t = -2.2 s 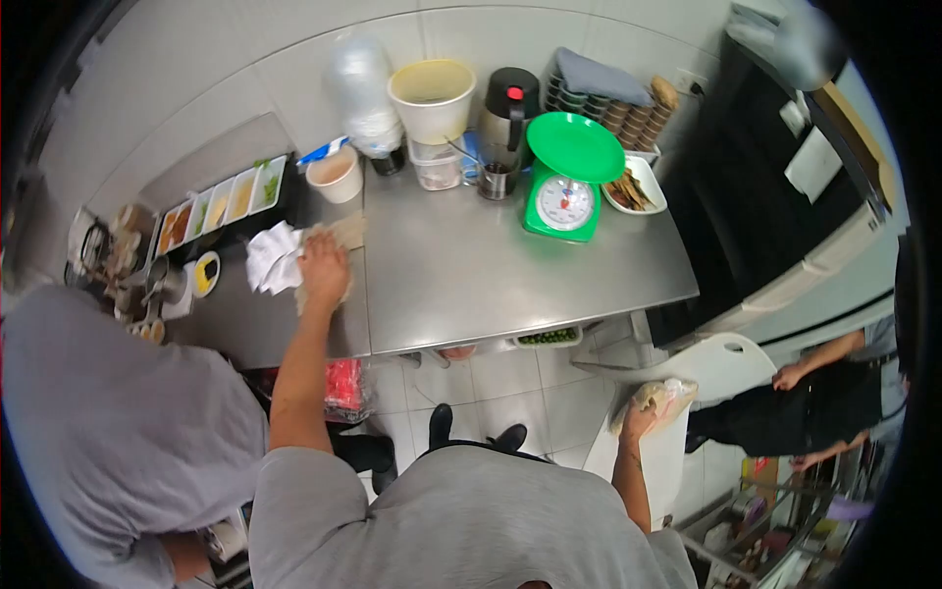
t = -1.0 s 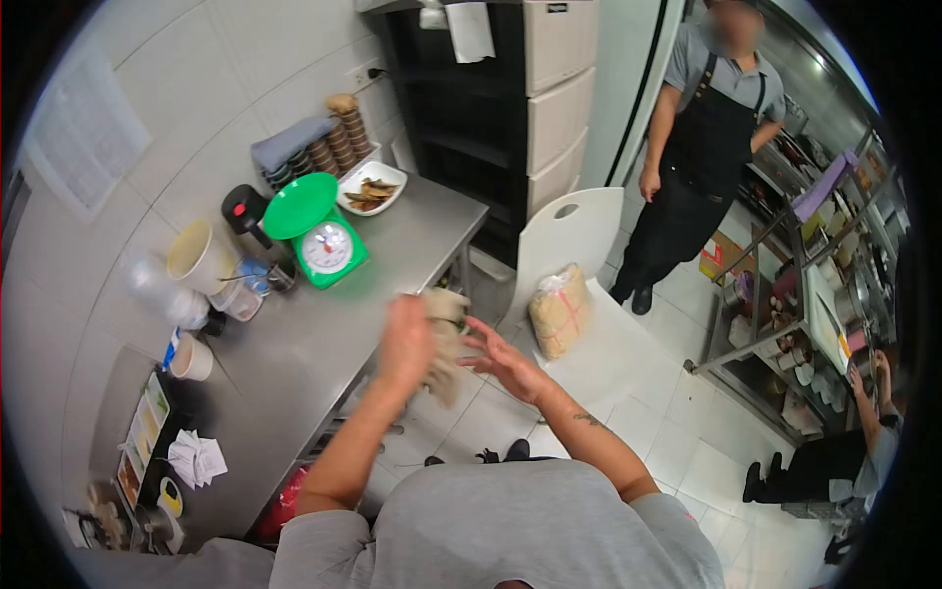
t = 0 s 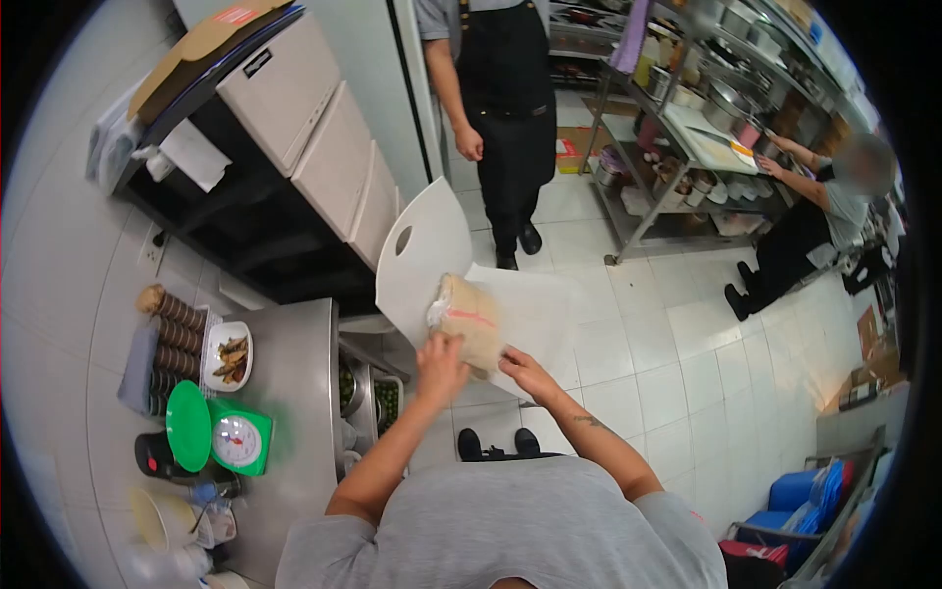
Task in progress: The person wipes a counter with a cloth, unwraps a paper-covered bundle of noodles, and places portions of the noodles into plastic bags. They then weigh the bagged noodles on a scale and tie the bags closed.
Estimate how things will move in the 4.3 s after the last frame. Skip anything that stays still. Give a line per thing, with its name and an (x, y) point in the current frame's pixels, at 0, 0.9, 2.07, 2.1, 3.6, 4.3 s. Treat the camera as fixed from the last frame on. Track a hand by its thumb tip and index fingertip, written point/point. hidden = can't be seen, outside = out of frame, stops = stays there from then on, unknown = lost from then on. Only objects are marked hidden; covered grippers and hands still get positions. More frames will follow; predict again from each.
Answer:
beige cleaning cloth: (474, 368) (546, 396) (423, 419) (416, 420) outside outside
brown paper bundle with pink ribbon: (467, 320) (467, 320) (467, 320) (467, 320) (497, 387) outside
clear plastic bag: (462, 318) (462, 318) (462, 318) (462, 318) (493, 386) outside
left hand: (464, 366)/(457, 341) (552, 330)/(553, 334) (407, 402)/(424, 393) (399, 406)/(416, 395) outside outside
right hand: (499, 360)/(494, 355) (561, 385)/(551, 375) (443, 372)/(430, 366) (441, 360)/(430, 353) (458, 382)/(483, 385) outside

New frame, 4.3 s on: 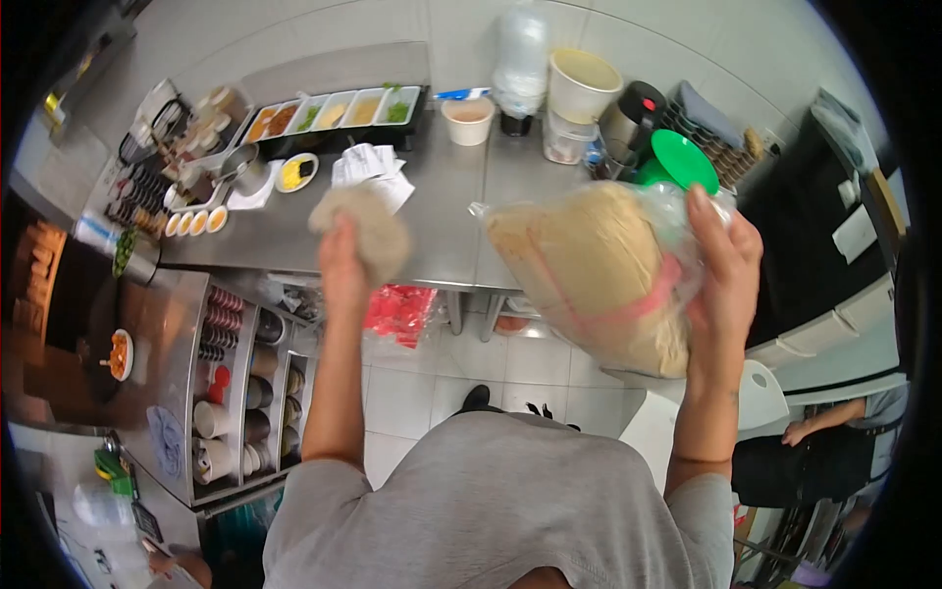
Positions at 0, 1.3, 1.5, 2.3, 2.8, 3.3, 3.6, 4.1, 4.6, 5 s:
beige cleaning cloth: (365, 228) (411, 348) (390, 234) (488, 278) (690, 285) (684, 277) stops
brown paper bundle with pink ribbon: (596, 280) (475, 250) (481, 253) (497, 245) (506, 262) (503, 258) (495, 252) stops
clear plastic bag: (606, 275) (477, 251) (484, 256) (500, 249) (510, 266) (506, 264) (499, 256) stops
left hand: (338, 215)/(363, 212) (397, 303)/(425, 309) (412, 256)/(398, 247) (528, 307)/(523, 298) (566, 341)/(571, 332) (525, 329)/(523, 319) (517, 326)/(520, 317) (534, 336)/(542, 319) (537, 337)/(554, 308) (537, 339)/(552, 303)
right hand: (696, 190)/(689, 213) (446, 319)/(460, 312) (465, 324)/(476, 320) (533, 336)/(539, 323) (711, 271)/(711, 263) (544, 324)/(542, 311) (530, 325)/(538, 314) (538, 320)/(549, 320) (544, 317)/(541, 314) (538, 313)/(537, 304)

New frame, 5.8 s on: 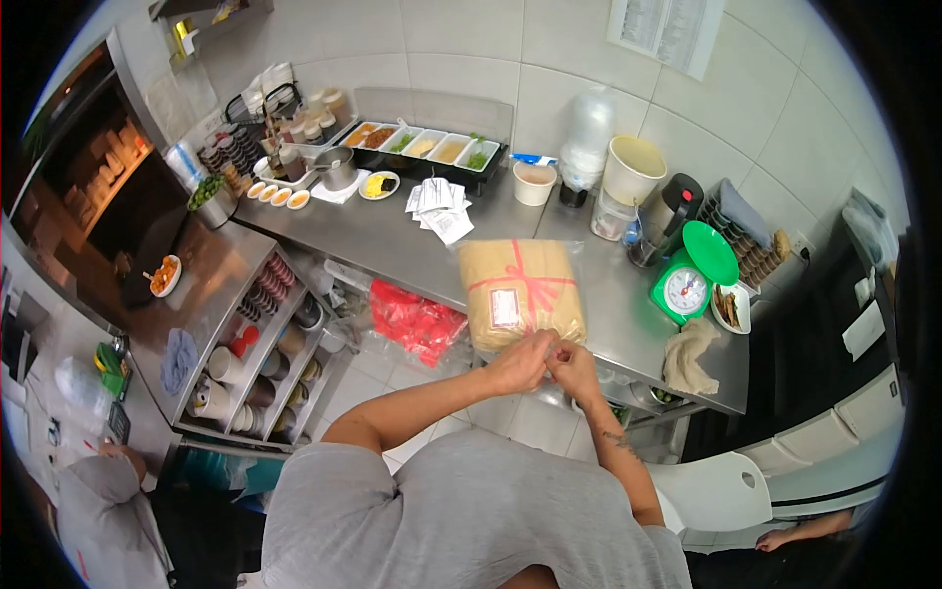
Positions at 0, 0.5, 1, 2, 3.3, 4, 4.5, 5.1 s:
brown paper bundle with pink ribbon: (523, 294) (521, 294) (521, 295) (521, 296) (528, 290) (514, 300) (517, 353) (639, 399)
clear plastic bag: (524, 297) (522, 295) (523, 300) (523, 303) (533, 318) (516, 310) (505, 355) (644, 363)
left hand: (543, 365)/(554, 334) (545, 369)/(560, 349) (540, 366)/(550, 346) (522, 375)/(526, 345) (514, 362)/(512, 353) (530, 307)/(518, 288) (515, 376)/(515, 368) (613, 437)/(619, 429)
right hand: (553, 360)/(552, 356) (545, 361)/(546, 355) (559, 359)/(559, 359) (552, 377)/(550, 348) (573, 343)/(573, 334) (584, 291)/(593, 279) (559, 279)/(557, 281) (750, 302)/(743, 311)

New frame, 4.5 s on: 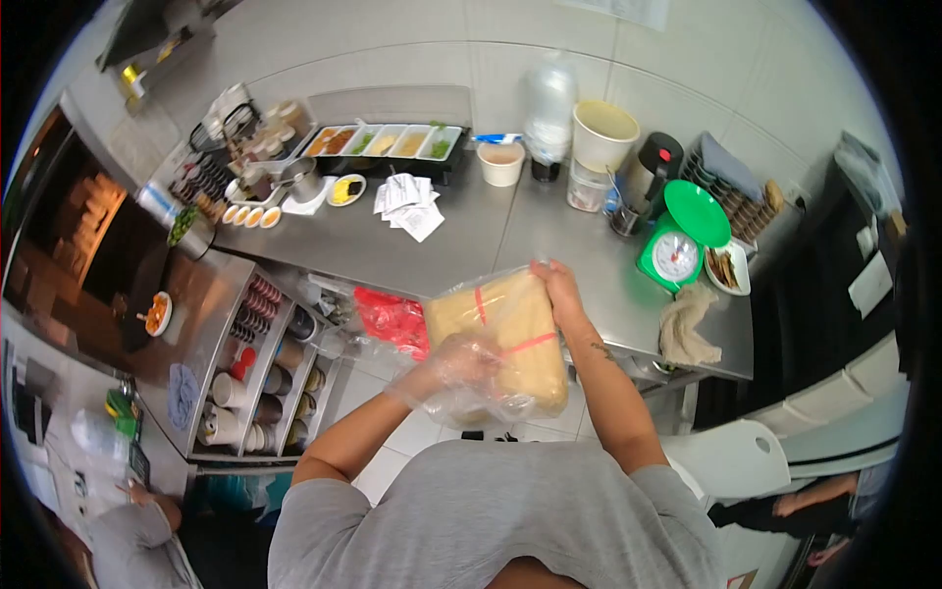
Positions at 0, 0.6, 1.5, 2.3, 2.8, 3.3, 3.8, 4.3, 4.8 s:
beige cleaning cloth: (687, 325) (687, 325) (687, 325) (583, 266) (671, 367) (627, 425) (590, 353) (588, 328) (582, 388)
brown paper bundle with pink ribbon: (497, 348) (630, 383) (437, 278) (424, 278) stops
clear plastic bag: (486, 350) (635, 342) (715, 491) (674, 487) (646, 454) (670, 434) (667, 361) (623, 361) (633, 362)
left hand: (497, 372)/(497, 363) (604, 428)/(610, 418) (442, 263)/(436, 265) (596, 280)/(588, 251) (665, 366)/(682, 340) (612, 438)/(614, 419) (577, 383)/(605, 338) (629, 367)/(622, 321) (564, 348)/(588, 359)
right hand: (534, 263)/(534, 264) (744, 265)/(737, 276) (801, 447)/(794, 443) (723, 434)/(721, 429) (663, 389)/(662, 373) (746, 394)/(740, 385) (739, 399)/(715, 384) (637, 348)/(632, 314) (705, 316)/(691, 298)

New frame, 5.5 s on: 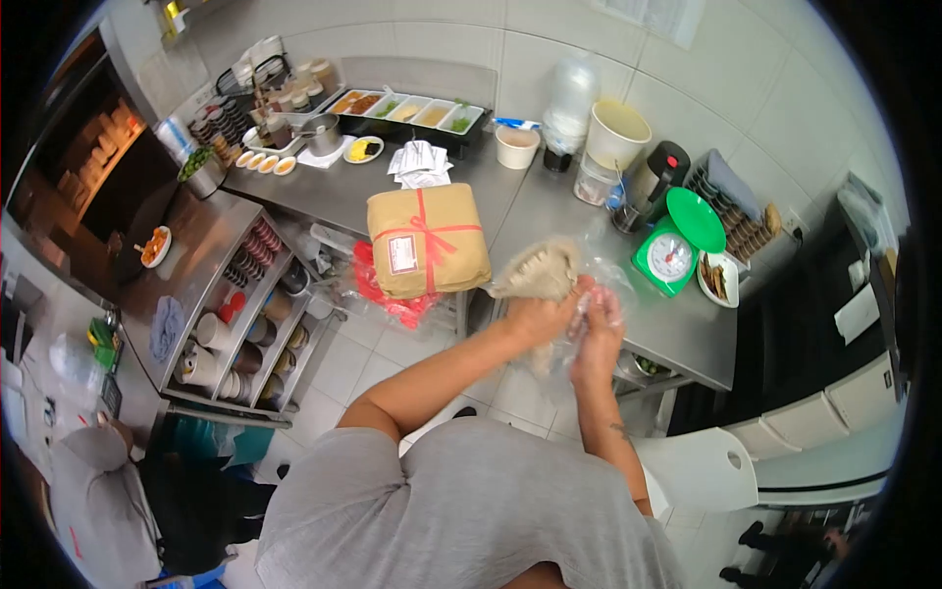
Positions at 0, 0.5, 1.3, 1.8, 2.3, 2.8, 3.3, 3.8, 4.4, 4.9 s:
beige cleaning cloth: (539, 274) (406, 215) (393, 213) stops
clear plastic bag: (577, 317) (540, 264) (478, 265) (519, 327) (501, 323) (515, 299) (527, 303) (545, 277) (516, 212) (509, 208)
left hand: (583, 283)/(569, 267) (478, 221)/(467, 219) (520, 280)/(508, 262) (499, 418)/(504, 411) (462, 339)/(465, 322) (478, 301)/(468, 280) (512, 328)/(513, 291) (524, 296)/(540, 252) (485, 211)/(497, 206) (497, 200)/(499, 201)
right hand: (601, 295)/(594, 285) (593, 235)/(565, 210) (529, 309)/(523, 271) (578, 296)/(565, 291) (560, 304)/(562, 280) (573, 290)/(574, 276) (601, 286)/(591, 288) (594, 345)/(590, 325) (562, 245)/(557, 239) (554, 221)/(548, 222)

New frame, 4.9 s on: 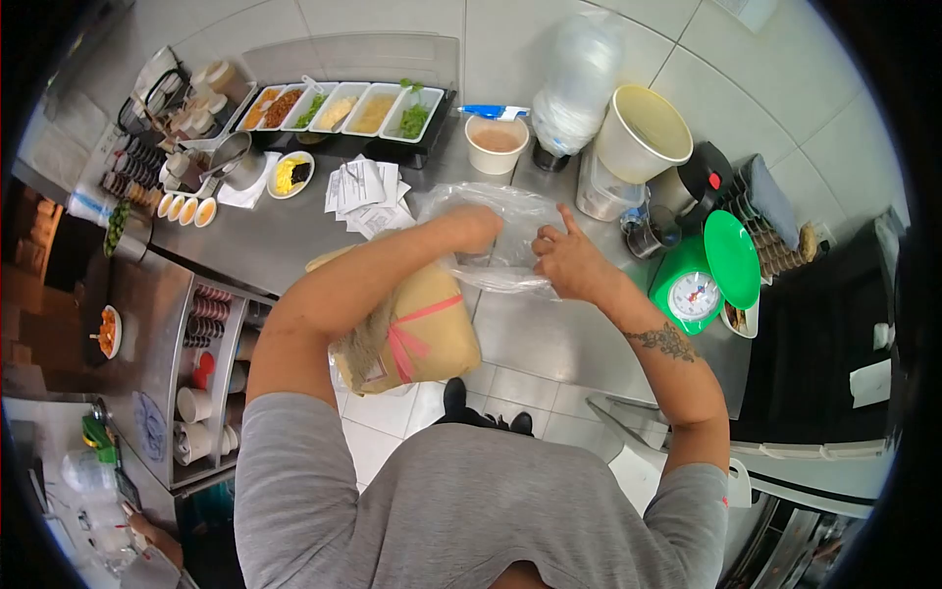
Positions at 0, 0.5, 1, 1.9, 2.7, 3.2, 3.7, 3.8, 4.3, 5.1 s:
beige cleaning cloth: (361, 336) (361, 336) (361, 336) (269, 270) (482, 309) (554, 303) (554, 303) (554, 303) (527, 328) (398, 337)
brown paper bundle with pink ribbon: (400, 318) (400, 318) (400, 318) (386, 314) (585, 440) (676, 462) (687, 448) (686, 446) (657, 430) (607, 360)
clear plastic bag: (493, 239) (494, 224) (492, 222) (498, 205) stops
green kitchen scale: (706, 280) (706, 280) (706, 280) (706, 280) (706, 280) (716, 286) (723, 301) (727, 305) stops
left hand: (478, 242)/(480, 238) (475, 231)/(478, 228) (510, 232)/(507, 239) (268, 262)/(254, 253) (497, 358)/(513, 337) (690, 323)/(695, 285) (706, 330)/(717, 296) (706, 333)/(717, 300) (544, 357)/(564, 327) (597, 357)/(605, 346)
right hand: (558, 275)/(550, 275) (559, 255)/(555, 259) (556, 247)/(545, 247) (376, 327)/(385, 315) (608, 418)/(596, 433) (712, 448)/(698, 462) (721, 436)/(706, 455) (724, 432)/(708, 451) (705, 415)/(692, 437) (664, 352)/(646, 361)

